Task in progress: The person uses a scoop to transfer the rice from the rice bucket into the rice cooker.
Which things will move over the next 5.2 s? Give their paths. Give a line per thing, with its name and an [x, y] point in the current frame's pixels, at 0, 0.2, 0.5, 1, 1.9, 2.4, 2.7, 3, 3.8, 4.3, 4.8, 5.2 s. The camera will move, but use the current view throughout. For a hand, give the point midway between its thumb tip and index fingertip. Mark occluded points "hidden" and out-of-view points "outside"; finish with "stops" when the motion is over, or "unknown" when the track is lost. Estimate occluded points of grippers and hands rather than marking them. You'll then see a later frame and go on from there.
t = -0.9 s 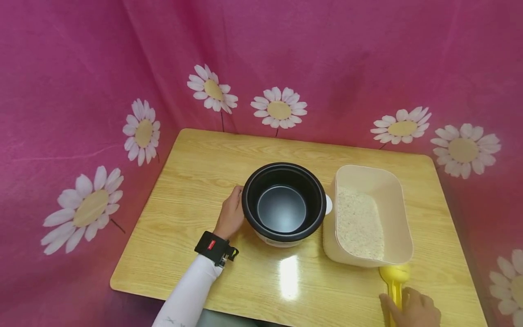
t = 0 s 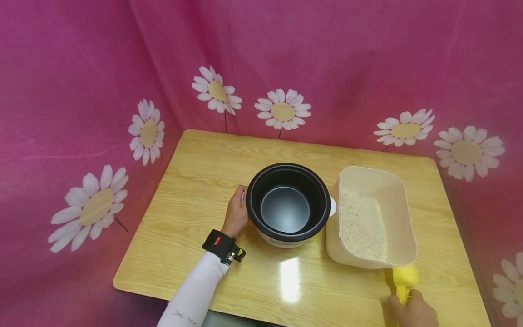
yellow plastic scoop: [405, 275] [414, 273] [422, 265] [437, 251] [432, 244] [434, 248] [434, 247] [428, 240] [398, 214] [391, 209] [375, 210] [378, 206]
right hand: [397, 289] [408, 283] [415, 277] [427, 266] [422, 266] [424, 270] [423, 271] [420, 261] [402, 239] [394, 229] [383, 230] [385, 226]

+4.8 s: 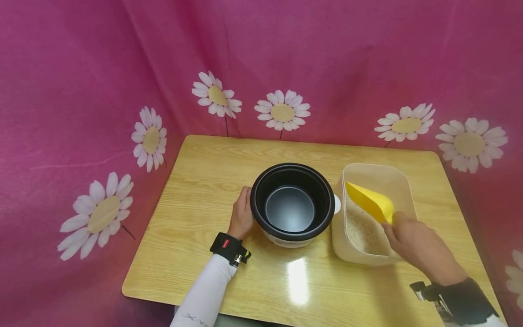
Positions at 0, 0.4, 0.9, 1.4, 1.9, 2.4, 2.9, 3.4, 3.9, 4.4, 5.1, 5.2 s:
yellow plastic scoop: [378, 206] [382, 202] [379, 202] [377, 200] [378, 202] [373, 207] [367, 211] [365, 213] [364, 214] stops
right hand: [388, 226] [389, 222] [387, 220] [386, 219] [389, 221] [383, 227] [369, 229] [366, 228] [366, 229] [366, 225] stops

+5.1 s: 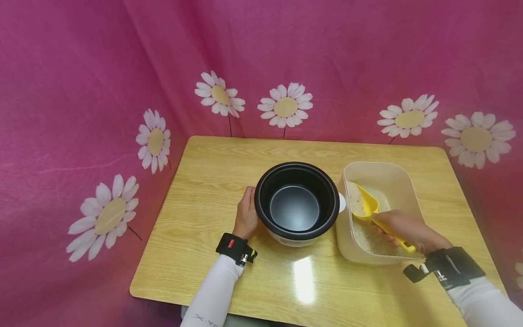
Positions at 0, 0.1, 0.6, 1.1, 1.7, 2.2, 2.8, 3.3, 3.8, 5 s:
yellow plastic scoop: [368, 208] [368, 207] [369, 205] [374, 201] [383, 202] [392, 202] [394, 204] [372, 201] [338, 203] [314, 202]
right hand: [370, 220] [370, 219] [371, 217] [378, 213] [386, 217] [392, 219] [396, 223] [376, 222] [345, 224] [323, 224]

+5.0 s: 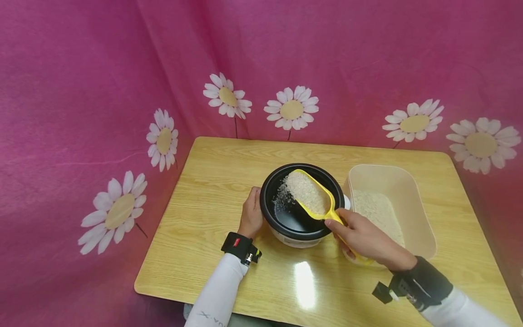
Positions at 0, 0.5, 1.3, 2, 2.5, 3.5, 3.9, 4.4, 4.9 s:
yellow plastic scoop: [320, 203] [326, 196] [328, 189] [358, 189] [395, 188] [411, 208] [408, 212] [403, 210] [399, 213]
right hand: [328, 224] [333, 214] [340, 208] [366, 208] [399, 209] [419, 231] [416, 232] [418, 237] [411, 236]

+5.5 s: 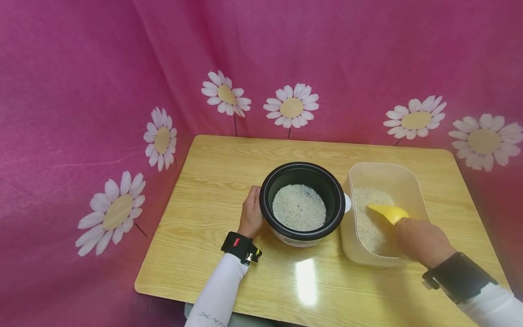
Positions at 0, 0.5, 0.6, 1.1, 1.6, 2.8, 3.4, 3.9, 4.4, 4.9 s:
yellow plastic scoop: [393, 214] [389, 219] [388, 219] [384, 221] [380, 222] [375, 216] [374, 207] [379, 203] [393, 203] [403, 201]

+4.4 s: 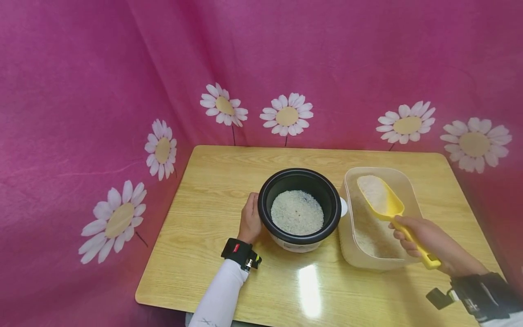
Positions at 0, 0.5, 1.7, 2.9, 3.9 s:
yellow plastic scoop: [387, 204] [395, 203] [369, 200] [319, 206] [324, 191]
right hand: [388, 220] [394, 219] [374, 220] [333, 228] [337, 211]

